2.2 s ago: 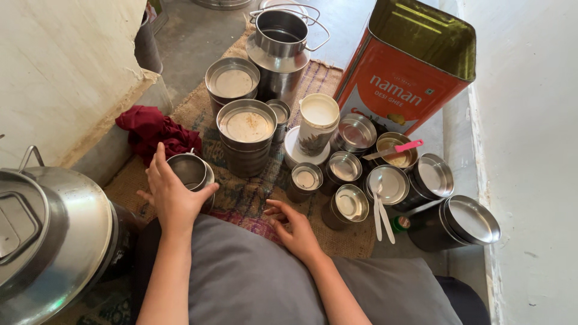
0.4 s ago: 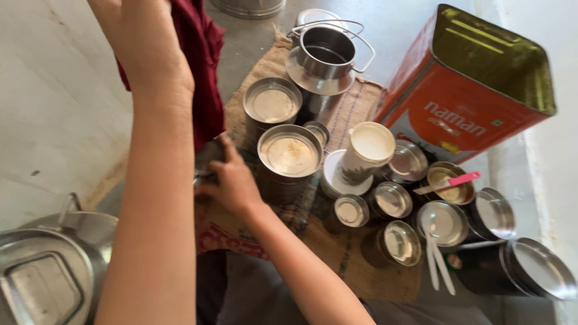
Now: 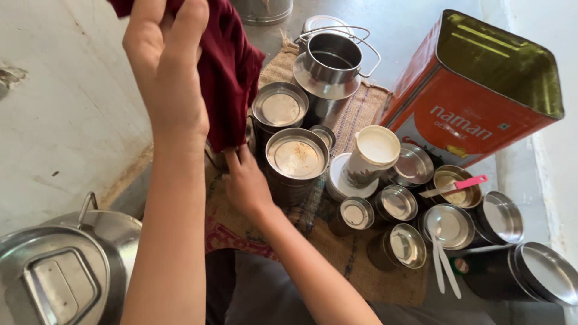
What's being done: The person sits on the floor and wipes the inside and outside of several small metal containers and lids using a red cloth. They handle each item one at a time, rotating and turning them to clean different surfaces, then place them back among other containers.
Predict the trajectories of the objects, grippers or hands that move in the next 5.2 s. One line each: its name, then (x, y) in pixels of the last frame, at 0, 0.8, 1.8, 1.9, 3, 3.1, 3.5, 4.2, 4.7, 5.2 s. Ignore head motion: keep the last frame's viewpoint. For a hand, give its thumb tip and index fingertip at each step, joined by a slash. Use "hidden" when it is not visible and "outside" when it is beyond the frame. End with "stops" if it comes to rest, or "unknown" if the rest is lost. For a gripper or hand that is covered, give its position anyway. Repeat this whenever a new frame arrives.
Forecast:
small steel milk can: (221, 157) (227, 141) stops
red cloth: (221, 63) (354, 257) (321, 249) (320, 249) (325, 265) stops
ribbed steel canister: (294, 181) (294, 181) (291, 173) (289, 176) (315, 213) (311, 215) (311, 223) (298, 216) (304, 219) (307, 219)
round steel lid with stained underside: (297, 155) (297, 155) (294, 153) (294, 154) (320, 196) (315, 201) (326, 214) (328, 224) (313, 208) (309, 209)
left hand: outside (353, 256)/(355, 225) (306, 183)/(245, 145) (305, 184)/(249, 144) (318, 227)/(268, 168) (314, 232)/(264, 170) (311, 248)/(272, 179) (315, 249)/(281, 184) (315, 240)/(281, 185) (293, 208)/(280, 177)
right hand: (227, 177)/(227, 146) (370, 236)/(371, 228) (328, 273)/(330, 259) (329, 273)/(331, 260) (310, 231)/(347, 187) (307, 233)/(339, 193) (319, 246)/(351, 226) (361, 213)/(344, 211) (340, 193)/(341, 196) (331, 195)/(329, 180)

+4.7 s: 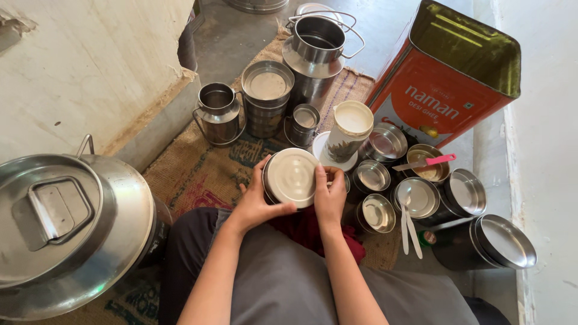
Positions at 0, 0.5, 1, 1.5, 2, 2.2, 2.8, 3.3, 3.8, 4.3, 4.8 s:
ribbed steel canister: (285, 188) (289, 187) (285, 184) (281, 182) (278, 181) (279, 183) (279, 186) (279, 186) (281, 181) (279, 175) outside
round steel lid with stained underside: (294, 178) (290, 175) (286, 172) (282, 171) (280, 168) (280, 171) (280, 174) (279, 174) (284, 167) (288, 160) outside
left hand: (294, 206)/(267, 156) (276, 177)/(266, 148) (267, 167)/(268, 152) (264, 166)/(267, 152) (264, 164)/(265, 152) (263, 164)/(265, 151) (255, 163)/(265, 152) (250, 163)/(259, 146) (248, 162)/(258, 150) (225, 159)/(240, 146) (237, 159)/(250, 145)
right hand: (321, 167)/(323, 171) (311, 166)/(310, 153) (307, 164)/(304, 152) (295, 164)/(296, 142) (264, 155)/(268, 131) (264, 155)/(267, 132) (265, 169)/(274, 138) (266, 138)/(276, 93) (272, 209)/(279, 142) (282, 206)/(282, 133) (473, 26)/outside

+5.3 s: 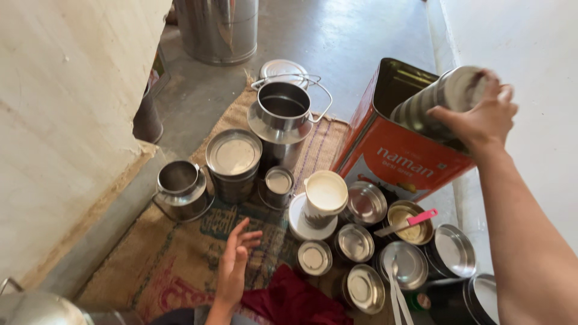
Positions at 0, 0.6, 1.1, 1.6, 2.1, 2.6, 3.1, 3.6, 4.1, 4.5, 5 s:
ribbed steel canister: (433, 110) (388, 134) hidden hidden hidden hidden hidden hidden hidden hidden hidden
round steel lid with stained underside: (470, 90) (392, 128) hidden hidden hidden hidden hidden hidden hidden hidden hidden
ribbed steel canister: (234, 174) (234, 174) (234, 174) (234, 174) (234, 174) (234, 174) (234, 174) (239, 183) (246, 201) (235, 198) (235, 198)
round steel lid: (234, 153) (234, 153) (234, 153) (234, 153) (234, 153) (234, 153) (232, 153) (233, 155) (239, 175) (254, 196) (246, 210)
left hand: (240, 244)/(245, 221) (239, 245)/(246, 233) (256, 243)/(260, 234) (269, 240)/(263, 223) (278, 261)/(272, 232) (256, 236)/(250, 216) (243, 177)/(241, 171) (238, 181)/(235, 176) (239, 203)/(239, 199) (249, 225)/(246, 217) (225, 230)/(232, 217)
right hand: (433, 116)/(487, 73) (375, 144)/(380, 111) (372, 149)/(371, 140) (438, 89)/(453, 70) (385, 280)/(385, 268) (363, 291)/(359, 280) (352, 304)/(347, 294) (352, 307)/(346, 297) (350, 313)/(343, 302) (319, 310)/(327, 273) (240, 247)/(240, 178)

